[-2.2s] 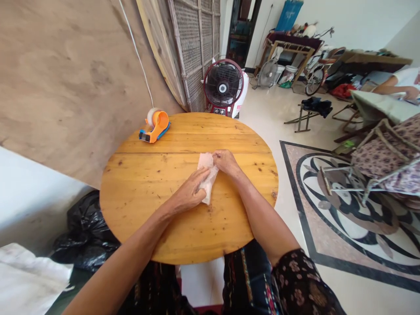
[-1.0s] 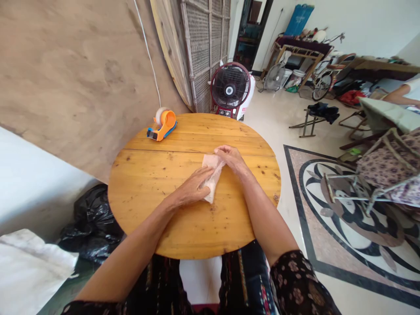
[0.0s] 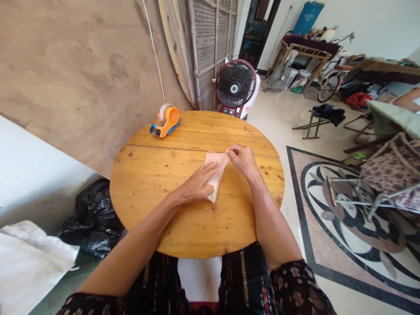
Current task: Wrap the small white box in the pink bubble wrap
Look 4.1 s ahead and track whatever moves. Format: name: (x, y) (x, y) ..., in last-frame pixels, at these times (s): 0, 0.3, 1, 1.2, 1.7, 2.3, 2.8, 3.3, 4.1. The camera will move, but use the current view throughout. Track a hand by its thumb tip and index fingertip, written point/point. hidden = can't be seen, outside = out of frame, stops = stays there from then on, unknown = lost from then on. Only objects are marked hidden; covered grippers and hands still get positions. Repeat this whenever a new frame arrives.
left hand: (210, 188)/(222, 168) (209, 187)/(222, 165) (211, 188)/(223, 164) (212, 187)/(223, 163) (209, 188)/(220, 170) (210, 189)/(218, 183) stops
right hand: (227, 150)/(228, 156) (221, 152)/(222, 151) (220, 157)/(216, 158) (219, 161)/(214, 162) (218, 166)/(214, 167) (219, 165)/(214, 166) (220, 158)/(215, 158) (222, 163)/(217, 160) (219, 157)/(216, 158)

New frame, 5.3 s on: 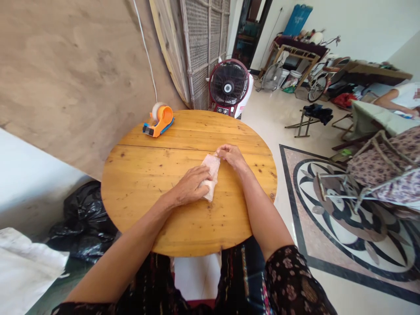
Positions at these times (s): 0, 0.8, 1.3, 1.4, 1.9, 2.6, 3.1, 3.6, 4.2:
pink bubble wrap: (211, 176) (210, 178) (209, 178) (209, 178) (209, 179) (206, 181) (205, 180) stops
left hand: (205, 187)/(213, 181) (205, 187)/(213, 182) (205, 188)/(213, 175) (206, 188)/(212, 178) (205, 187)/(213, 178) (208, 187)/(213, 181) (209, 189)/(212, 184) (196, 185)/(208, 181) (196, 183)/(206, 183)
right hand: (218, 150)/(218, 153) (215, 166)/(208, 165) (213, 168)/(210, 163) (213, 168)/(210, 163) (213, 168)/(210, 163) (214, 199)/(206, 186) (208, 200)/(203, 186) (205, 205)/(201, 189) (207, 200)/(201, 189)

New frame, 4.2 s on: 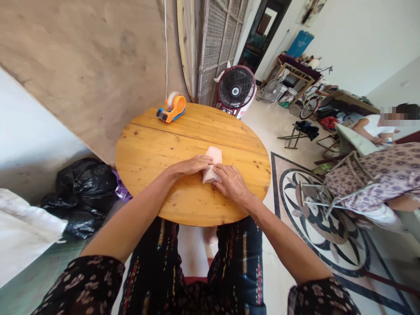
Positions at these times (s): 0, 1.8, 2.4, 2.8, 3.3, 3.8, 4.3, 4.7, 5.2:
left hand: (206, 167)/(214, 169) (209, 158)/(213, 163) (214, 160)/(214, 165) (213, 154)/(213, 158) (212, 155)/(211, 156) (210, 165)/(206, 166) stops
right hand: (215, 182)/(211, 172) (220, 171)/(217, 170) (217, 166)/(213, 161) (217, 154)/(217, 162) (218, 154)/(218, 160) (219, 167)/(217, 164) (219, 168)/(217, 163) (219, 169)/(216, 163) (218, 161)/(216, 153)

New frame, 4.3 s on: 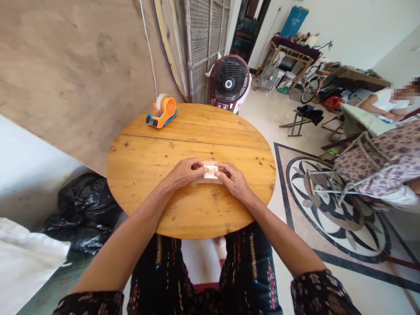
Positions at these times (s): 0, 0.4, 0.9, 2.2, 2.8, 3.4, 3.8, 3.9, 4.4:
left hand: (207, 169)/(204, 172) (209, 169)/(206, 171) (208, 169)/(206, 171) (208, 169)/(205, 170) (208, 167)/(206, 170) (207, 166)/(208, 162) (210, 180)/(216, 170) (210, 177)/(215, 169) (213, 174)/(216, 167)
right hand: (217, 172)/(214, 166) (217, 174)/(214, 166) (216, 163)/(213, 155) (213, 163)/(213, 165) (217, 173)/(213, 174) (223, 164)/(220, 160) (217, 184)/(207, 159) (215, 180)/(207, 159) (215, 176)/(210, 160)

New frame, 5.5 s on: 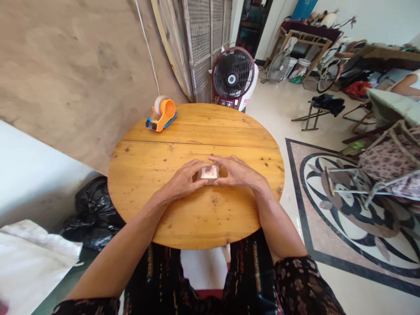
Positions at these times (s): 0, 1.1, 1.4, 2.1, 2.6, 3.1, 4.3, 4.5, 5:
left hand: (207, 180)/(213, 166) (208, 180)/(209, 158) (206, 178)/(213, 168) (206, 184)/(207, 157) (207, 182)/(209, 159) (207, 183)/(210, 163) (201, 176)/(200, 152) stops
right hand: (213, 183)/(207, 158) (213, 181)/(206, 156) (214, 181)/(207, 155) (222, 150)/(220, 153) (222, 152)/(220, 155) (221, 153)/(219, 155) (210, 180)/(205, 155) stops

